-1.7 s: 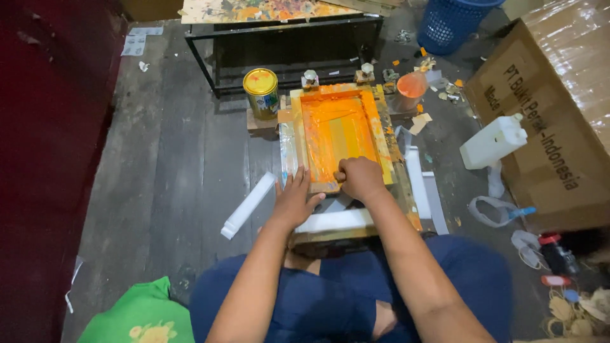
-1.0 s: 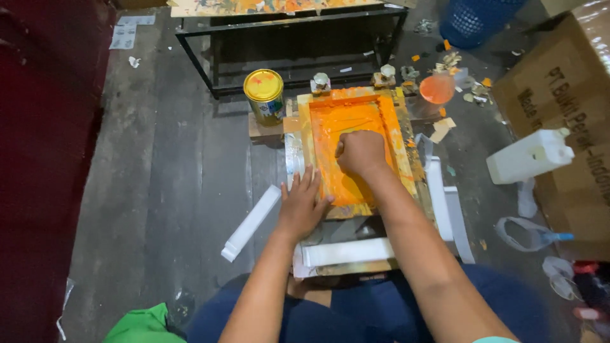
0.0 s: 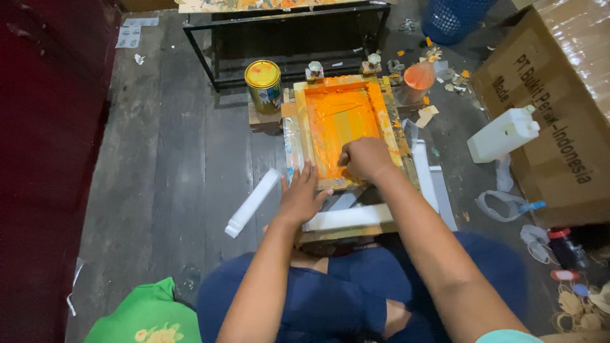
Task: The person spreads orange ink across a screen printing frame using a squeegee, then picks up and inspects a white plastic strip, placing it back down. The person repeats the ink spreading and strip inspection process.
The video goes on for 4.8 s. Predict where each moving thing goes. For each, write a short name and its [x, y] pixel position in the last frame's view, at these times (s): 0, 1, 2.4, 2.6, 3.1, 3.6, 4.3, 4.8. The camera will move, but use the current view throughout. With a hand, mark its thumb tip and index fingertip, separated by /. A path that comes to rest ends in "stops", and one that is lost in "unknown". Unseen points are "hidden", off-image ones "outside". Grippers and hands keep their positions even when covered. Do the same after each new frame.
wooden squeegee: [351, 159] [350, 169] [351, 174] [351, 170] [341, 129] [346, 157] [349, 143] [344, 146]
left hand: [333, 189]/[315, 166] [329, 191]/[313, 167] [329, 191]/[313, 168] [330, 191]/[313, 168] [330, 174]/[314, 154] [327, 189]/[313, 163] [330, 186]/[313, 162] [327, 181]/[312, 159]
right hand: [350, 164]/[348, 166] [351, 181]/[346, 168] [350, 184]/[345, 175] [349, 180]/[346, 174] [338, 126]/[338, 133] [343, 167]/[342, 161] [347, 148]/[344, 149] [338, 151]/[339, 153]

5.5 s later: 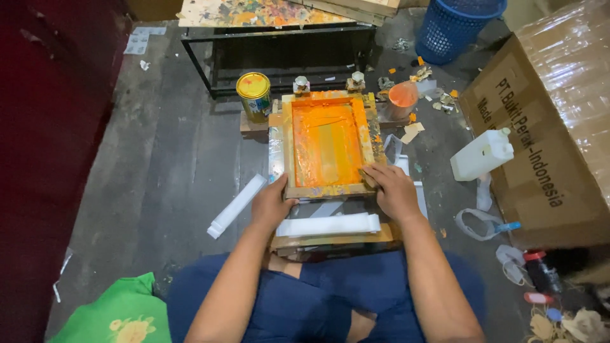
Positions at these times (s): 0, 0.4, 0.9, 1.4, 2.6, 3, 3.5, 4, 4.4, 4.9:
wooden squeegee: [376, 176] [369, 176] [370, 175] [374, 161] [378, 141] [378, 142] [377, 148] [371, 172] stops
wooden screen printing frame with orange ink: [329, 144] [331, 142] [331, 142] [332, 134] [332, 124] [332, 124] [332, 128] [330, 141] stops
translucent white plastic strip: hidden hidden hidden [329, 184] [329, 184] [332, 183] [324, 191] [333, 193] [339, 187] [350, 184]
left hand: [296, 203]/[285, 175] [291, 203]/[286, 178] [292, 203]/[288, 176] [297, 191]/[278, 158] [335, 223]/[327, 206] [329, 217]/[327, 208] [306, 204]/[323, 191] [293, 197]/[292, 191] [294, 193]/[294, 188] [313, 196]/[315, 193]
right hand: [382, 188]/[365, 170] [366, 192]/[353, 172] [362, 200]/[356, 170] [363, 188]/[367, 166] [365, 169]/[375, 148] [367, 170]/[375, 149] [366, 176]/[376, 153] [364, 190]/[357, 170] [345, 197]/[342, 169] [318, 201]/[317, 192]

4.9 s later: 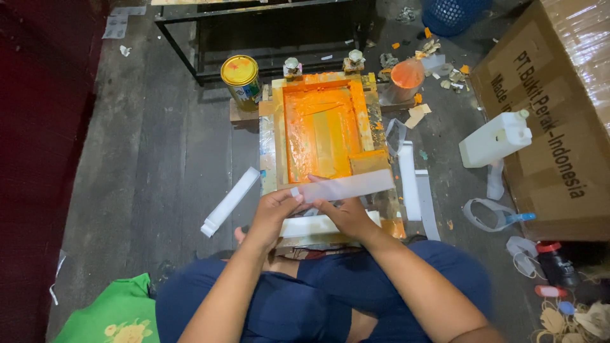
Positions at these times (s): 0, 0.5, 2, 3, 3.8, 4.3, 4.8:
translucent white plastic strip: [342, 187] [352, 195] [298, 179] [300, 174] [299, 173] [280, 193] [279, 189]
left hand: [305, 196]/[308, 191] [310, 201]/[313, 197] [253, 183]/[257, 181] [256, 176]/[257, 171] [271, 185]/[275, 171] [311, 200]/[308, 178] [300, 193]/[299, 179]
right hand: [310, 202]/[310, 191] [313, 200]/[310, 188] [344, 177]/[340, 165] [351, 169]/[347, 164] [354, 168]/[353, 162] [320, 197]/[321, 188] [330, 187]/[331, 182]

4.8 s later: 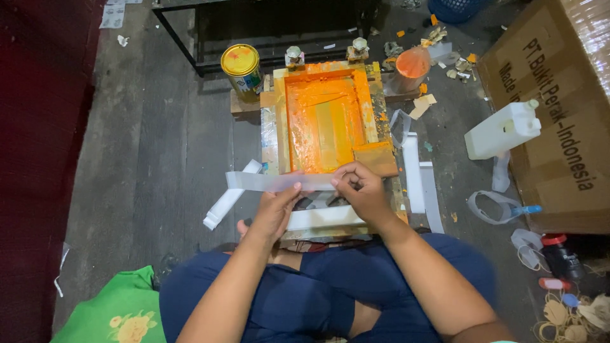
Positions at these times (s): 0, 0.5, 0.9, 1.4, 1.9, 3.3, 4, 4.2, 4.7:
translucent white plastic strip: [281, 182] [296, 174] [304, 168] [309, 163] [312, 159] [318, 168] [340, 186] [348, 189] [366, 194]
left hand: [302, 186]/[301, 172] [288, 178]/[286, 168] [275, 170]/[272, 164] [265, 169]/[259, 162] [264, 171]/[260, 166] [272, 176]/[268, 162] [287, 191]/[279, 175] [302, 198]/[293, 182] [321, 204]/[310, 187]
right hand: [333, 180]/[334, 175] [347, 167]/[349, 162] [354, 162]/[356, 157] [360, 159]/[361, 155] [362, 161]/[360, 155] [365, 165]/[368, 160] [326, 196]/[325, 202] [317, 200]/[319, 207] [324, 195]/[318, 200]

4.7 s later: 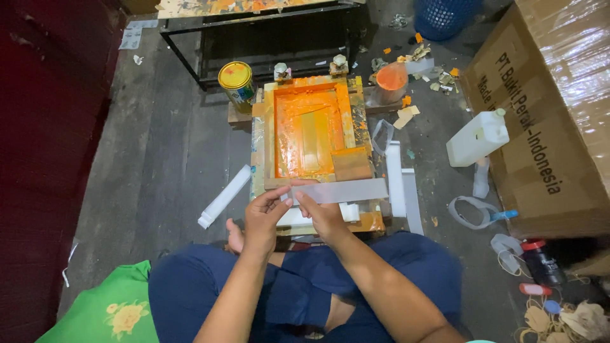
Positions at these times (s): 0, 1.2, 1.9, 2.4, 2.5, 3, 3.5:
translucent white plastic strip: [336, 191] [294, 184] [281, 183] [279, 190] [278, 194] [275, 199] [281, 196]
left hand: [295, 200]/[286, 185] [247, 194]/[239, 180] [235, 188]/[220, 172] [287, 194]/[281, 174] [295, 194]/[290, 175] [314, 196]/[311, 179] [306, 194]/[300, 180]
right hand: [297, 191]/[292, 197] [326, 180]/[317, 170] [325, 180]/[317, 169] [322, 182]/[319, 170] [321, 183]/[319, 173] [317, 188]/[322, 180] [323, 184]/[327, 177]

